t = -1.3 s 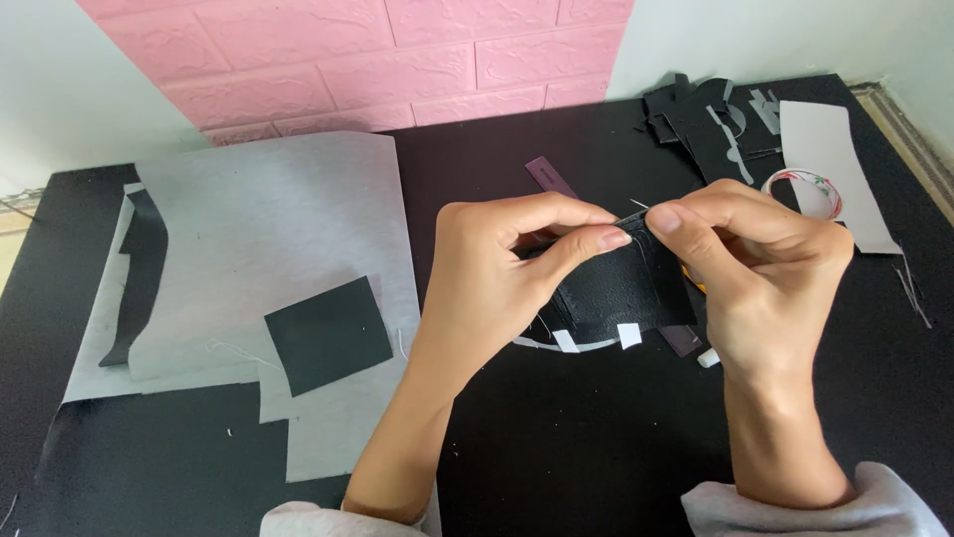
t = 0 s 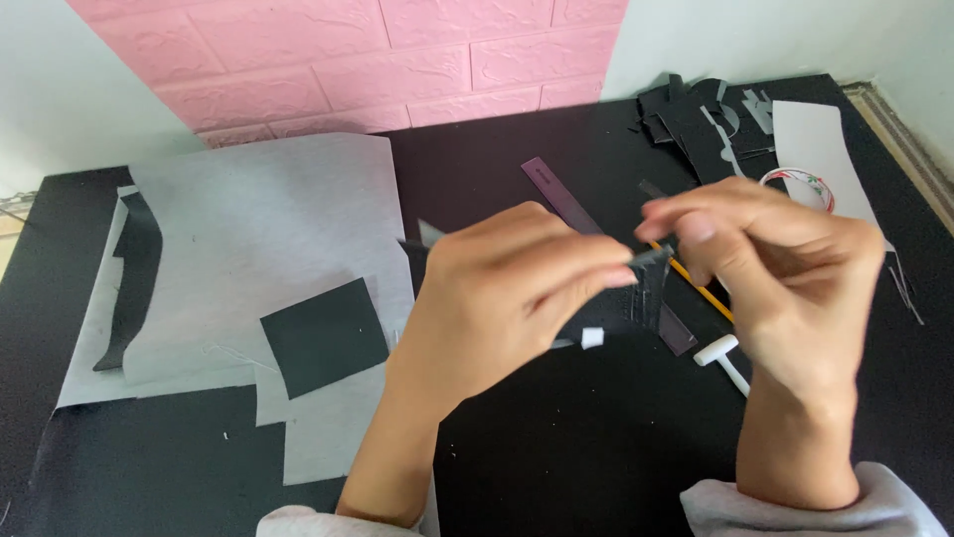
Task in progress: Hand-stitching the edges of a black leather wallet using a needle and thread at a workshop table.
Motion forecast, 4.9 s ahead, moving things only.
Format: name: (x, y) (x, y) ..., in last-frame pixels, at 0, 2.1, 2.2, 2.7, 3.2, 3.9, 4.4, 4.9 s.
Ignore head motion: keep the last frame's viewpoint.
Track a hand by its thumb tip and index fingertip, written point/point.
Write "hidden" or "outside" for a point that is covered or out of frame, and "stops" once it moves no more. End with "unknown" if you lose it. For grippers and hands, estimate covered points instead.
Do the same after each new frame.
black leather wallet: (596, 306) (435, 317) (651, 440) (629, 471) (625, 476) (629, 485) (634, 492) (644, 503)
sewing needle with thread: hidden (745, 399) (743, 384) (713, 354) (716, 368) (720, 385) (723, 392) (730, 410)
left hand: (632, 269)/(622, 266) (670, 363)/(685, 391) (670, 360)/(687, 388) (678, 356)/(681, 374) (682, 370)/(680, 390) (694, 388)/(685, 397) (697, 401)/(688, 408) (699, 414)/(702, 424)
right hand: (683, 213)/(665, 211) (846, 387)/(752, 354) (820, 362)/(755, 351) (756, 308)/(719, 319) (759, 311)/(721, 332) (747, 318)/(723, 356) (723, 318)/(715, 366) (759, 350)/(721, 382)

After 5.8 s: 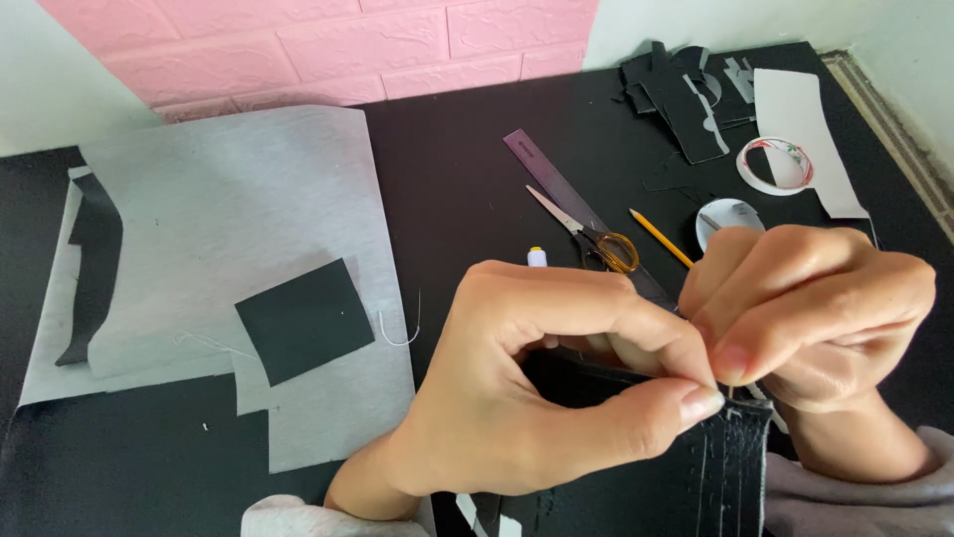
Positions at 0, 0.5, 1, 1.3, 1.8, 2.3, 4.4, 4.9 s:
black leather wallet: (644, 485) (638, 456) (633, 452) (627, 455) (616, 352) (613, 323) (524, 200) (590, 303)
sewing needle with thread: (730, 392) (710, 334) (697, 336) (704, 337) (661, 255) hidden hidden hidden
left hand: (708, 387)/(702, 393) (694, 346)/(685, 358) (688, 344)/(685, 351) (691, 351)/(684, 360) (645, 244)/(649, 263) (641, 224)/(646, 237) (499, 123)/(512, 142) (606, 217)/(607, 230)
right hand: (751, 330)/(727, 363) (715, 296)/(706, 293) (703, 306)/(686, 310) (713, 283)/(694, 302) (684, 245)/(677, 237) (724, 256)/(695, 260) unknown

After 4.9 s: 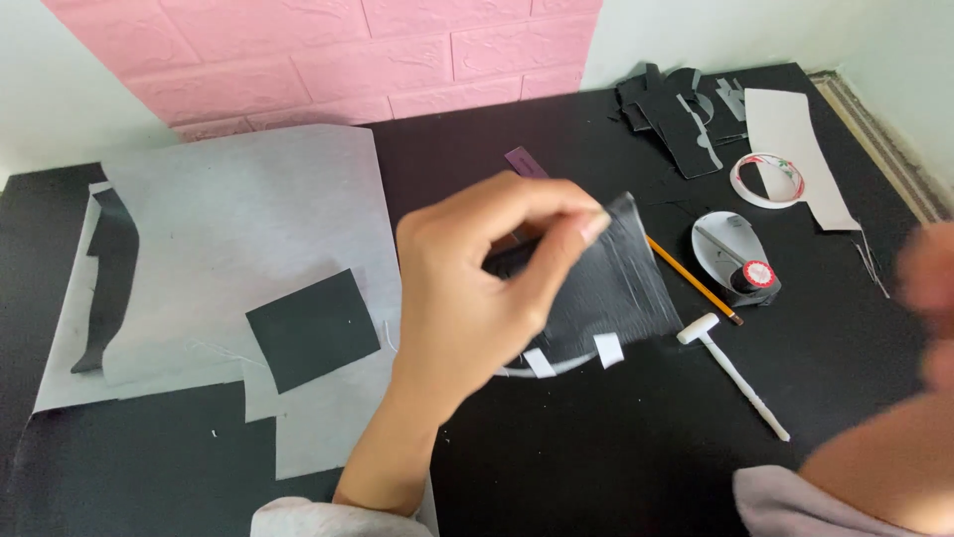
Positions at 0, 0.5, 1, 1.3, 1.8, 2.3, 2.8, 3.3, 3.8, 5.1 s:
black leather wallet: (581, 291) (606, 320) (631, 291) (632, 299) (639, 313) (637, 326) (637, 327) (644, 336) (642, 336) (634, 296)
sewing needle with thread: hidden hidden hidden (692, 214) (713, 261) (685, 276) (691, 276) (696, 275) (692, 279) (695, 270)
left hand: (595, 213)/(596, 225) (639, 264)/(631, 254) (645, 252)/(637, 227) (644, 254)/(645, 210) (638, 268)/(638, 231) (640, 281)/(639, 250) (639, 281)/(645, 254) (650, 289)/(642, 231) (654, 303)/(650, 249) (652, 272)/(664, 250)
right hand: (877, 263)/(860, 303) (667, 258)/(671, 256) (697, 215)/(702, 221) (695, 217)/(699, 218) (741, 260)/(760, 256) (713, 282)/(719, 270) (718, 291)/(713, 269) (722, 279)/(717, 266) (722, 294)/(716, 271) (796, 292)/(727, 280)

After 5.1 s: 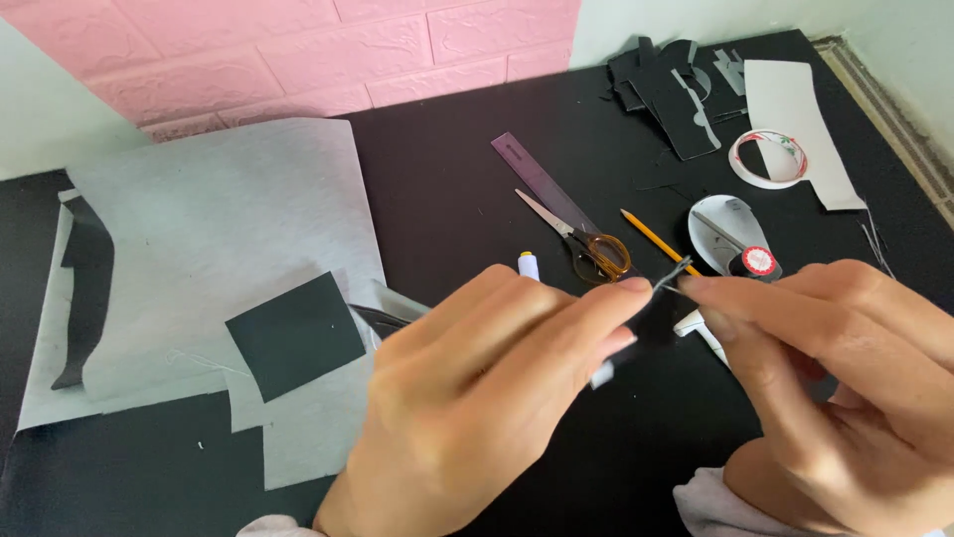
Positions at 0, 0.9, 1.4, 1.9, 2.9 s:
black leather wallet: (596, 340) (569, 326) (576, 335) (583, 346) (580, 289)
left hand: (618, 310)/(629, 288) (691, 432)/(672, 414) (688, 420)/(672, 422) (690, 420)/(682, 412) (608, 312)/(632, 321)
right hand: (788, 318)/(710, 304) (676, 364)/(759, 401) (749, 388)/(696, 350) (724, 384)/(721, 409) (728, 315)/(730, 312)

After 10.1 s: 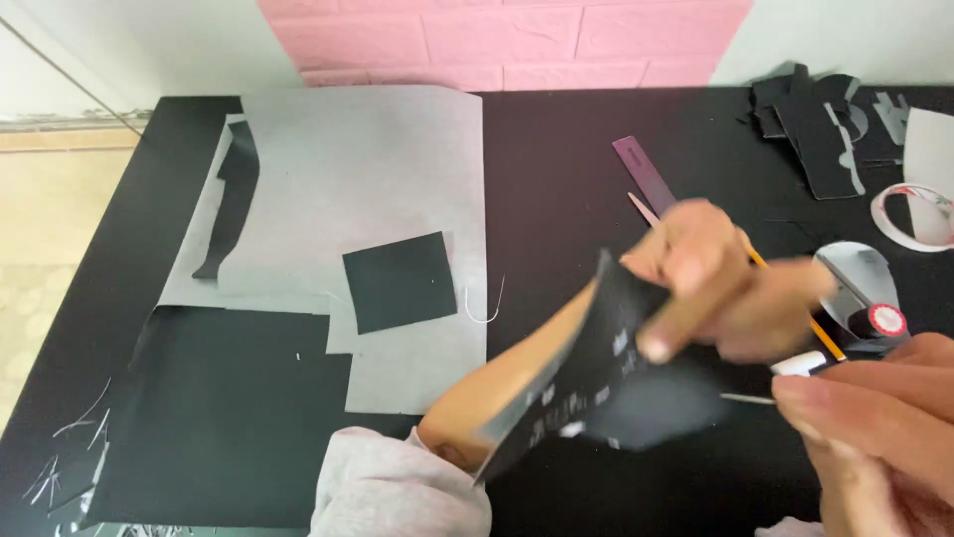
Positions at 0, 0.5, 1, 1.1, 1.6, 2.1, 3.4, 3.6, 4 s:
black leather wallet: (604, 380) (626, 427) (638, 437) (640, 441) (792, 450) (772, 269) (708, 245) stops
sewing needle with thread: (750, 398) (730, 396) (711, 393) (715, 398) (751, 365) (792, 327) (770, 277) (768, 282) (759, 283)
left hand: (651, 292)/(679, 299) (728, 412)/(739, 352) (722, 376)/(718, 378) (727, 384)/(718, 385) (825, 405)/(812, 339) (791, 222)/(787, 165) (756, 200)/(654, 221) (758, 205)/(661, 227) (762, 227)/(662, 232)

